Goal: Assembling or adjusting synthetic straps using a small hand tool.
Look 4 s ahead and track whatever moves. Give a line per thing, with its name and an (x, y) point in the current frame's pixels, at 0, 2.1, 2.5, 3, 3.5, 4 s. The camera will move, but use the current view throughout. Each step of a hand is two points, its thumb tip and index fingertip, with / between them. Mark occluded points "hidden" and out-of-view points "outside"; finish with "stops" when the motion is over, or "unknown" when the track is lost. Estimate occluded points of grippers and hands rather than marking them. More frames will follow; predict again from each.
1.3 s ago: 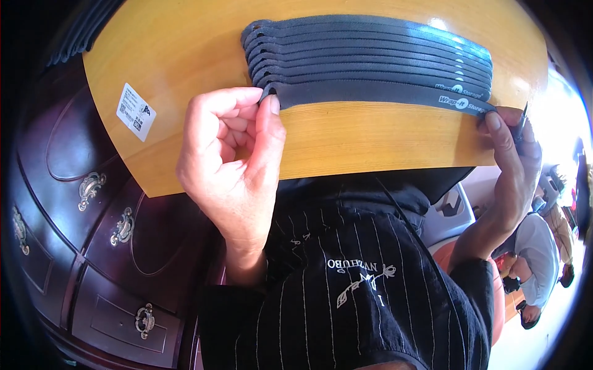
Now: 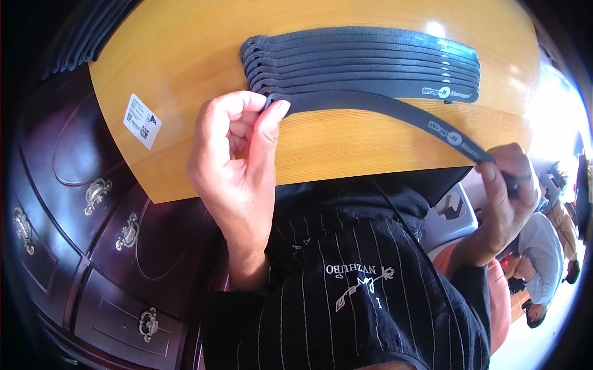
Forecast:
dark gray logo strap: (394, 107) (179, 173) (241, 299) (382, 172) (392, 146) (378, 127)
small metal thread snips: (512, 183) (334, 69) (425, 162) (472, 186) (491, 165) (503, 159)
left hand: (281, 106)/(261, 101) (160, 167)/(182, 152) (276, 207)/(265, 224) (320, 182)/(305, 174) (291, 169)/(287, 153) (264, 141)/(261, 121)
right hand: (481, 165)/(489, 163) (333, 85)/(343, 92) (382, 189)/(370, 153) (443, 180)/(433, 173) (462, 156)/(456, 140) (467, 148)/(467, 135)

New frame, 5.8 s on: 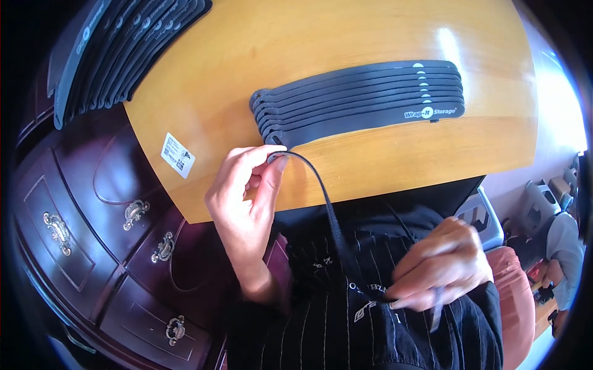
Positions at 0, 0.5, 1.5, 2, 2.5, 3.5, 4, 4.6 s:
dark gray logo strap: (335, 227) (246, 247) (372, 134) (369, 131) (366, 127) (361, 125) (367, 130) hidden
small metal thread snips: (436, 308) (339, 345) (508, 140) (508, 132) (485, 128) (468, 105) (496, 97) (366, 127)
left hand: (280, 159)/(272, 151) (225, 174)/(229, 167) (278, 155)/(265, 150) (280, 151)/(270, 154) (267, 151)/(257, 157) (259, 148)/(246, 157) (278, 144)/(260, 155) (281, 131)/(298, 136)
right hand: (402, 308)/(395, 295) (342, 324)/(339, 311) (470, 138)/(475, 139) (471, 130)/(475, 129) (452, 125)/(457, 120) (445, 112)/(460, 112) (459, 112)/(472, 109) (359, 142)/(379, 146)

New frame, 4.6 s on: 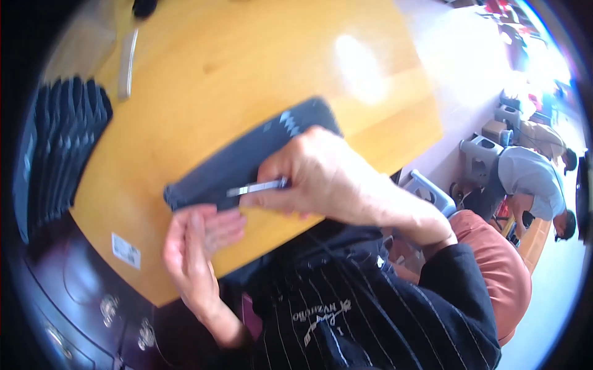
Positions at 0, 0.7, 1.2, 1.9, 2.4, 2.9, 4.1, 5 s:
dark gray logo strap: hidden outside (302, 0) (340, 200) (301, 217) (286, 216) (271, 201) (267, 194)
small metal thread snips: (259, 187) outside outside (348, 197) (341, 198) (335, 199) (391, 153) (387, 141)
left hand: (193, 215)/(210, 212) (186, 219)/(205, 218) (187, 216)/(202, 209) (208, 249)/(204, 201) (265, 241)/(268, 216) (218, 242)/(225, 226) (206, 239)/(194, 233) (204, 231)/(193, 234)
right hand: (256, 203)/(277, 198) (311, 6)/(314, 1) (320, 3)/outside (342, 214)/(345, 194) (307, 241)/(308, 217) (336, 217)/(331, 195) (359, 168)/(358, 158) (357, 158)/(359, 150)

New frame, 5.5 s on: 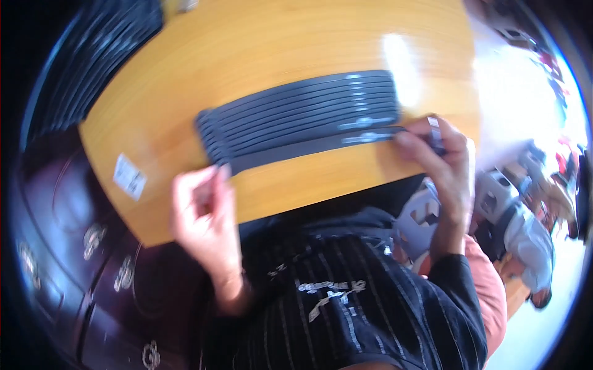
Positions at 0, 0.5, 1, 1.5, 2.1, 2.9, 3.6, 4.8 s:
dark gray logo strap: (310, 146) (304, 143) (305, 141) (311, 145) (293, 144) hidden hidden hidden
small metal thread snips: (435, 135) (413, 131) (406, 128) (428, 119) (400, 112) (360, 109) (322, 100) (308, 66)
right hand: (397, 138)/(400, 133) (385, 131)/(398, 131) (388, 130)/(397, 129) (394, 125)/(408, 125) (387, 123)/(398, 112) (345, 134)/(355, 144) (322, 112)/(351, 116) (314, 79)/(338, 68)

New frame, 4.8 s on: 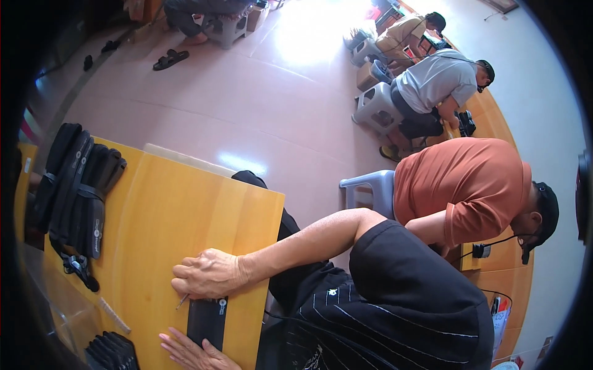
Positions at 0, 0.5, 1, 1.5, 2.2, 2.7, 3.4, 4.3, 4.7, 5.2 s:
small metal thread snips: (183, 299) (191, 278) (227, 250) (242, 245) (249, 244) (248, 243) (248, 242) (246, 243) (222, 249) (206, 269)
left hand: (205, 338)/(172, 328) (201, 339)/(170, 334) (217, 360)/(180, 361) (199, 369)/(189, 363) (195, 365)/(188, 359) (199, 365)/(190, 359) (203, 369)/(196, 362) outside/(204, 363) (212, 356)/(182, 354) (215, 325)/(179, 321)
right hand: (192, 298)/(190, 283) (193, 279)/(193, 266) (216, 264)/(219, 252) (229, 254)/(228, 245) (232, 250)/(231, 241) (232, 249)/(231, 241) (231, 249)/(230, 240) (230, 250)/(229, 241) (216, 262)/(211, 249) (204, 281)/(209, 264)

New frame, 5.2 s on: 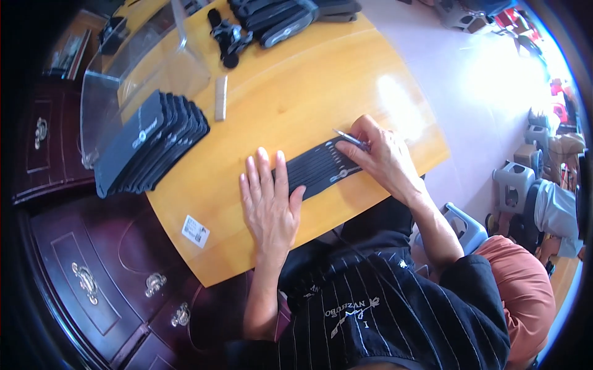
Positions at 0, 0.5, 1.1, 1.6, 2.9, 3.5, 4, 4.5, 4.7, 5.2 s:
row of overlapping gray straps: (315, 168) (313, 169) (299, 173) (300, 172) (296, 180) (298, 179) (278, 198) (278, 216) (252, 213) (126, 163)
small metal thread snips: (352, 140) (349, 149) (347, 148) (358, 144) (369, 157) (368, 156) (362, 171) (357, 159) (349, 167) (178, 66)
small cardboard strip: (221, 98) (221, 98) (216, 90) (219, 189) (224, 226) (215, 225) stops
left hand: (303, 187)/(276, 155) (287, 170)/(263, 142) (234, 116)/(223, 97) (231, 217)/(225, 199) (259, 235)/(249, 241) (262, 235)/(238, 240) (211, 233)/(203, 215) (193, 250)/(209, 236) (173, 254)/(188, 237) (100, 236)/(96, 216)
right hand: (342, 146)/(355, 140) (339, 164)/(350, 143) (337, 153)/(348, 141) (343, 149)/(348, 145) (342, 164)/(346, 158) (340, 163)/(343, 156) (333, 177)/(338, 174) (335, 178)/(343, 169) (317, 187)/(324, 177) (155, 124)/(161, 103)

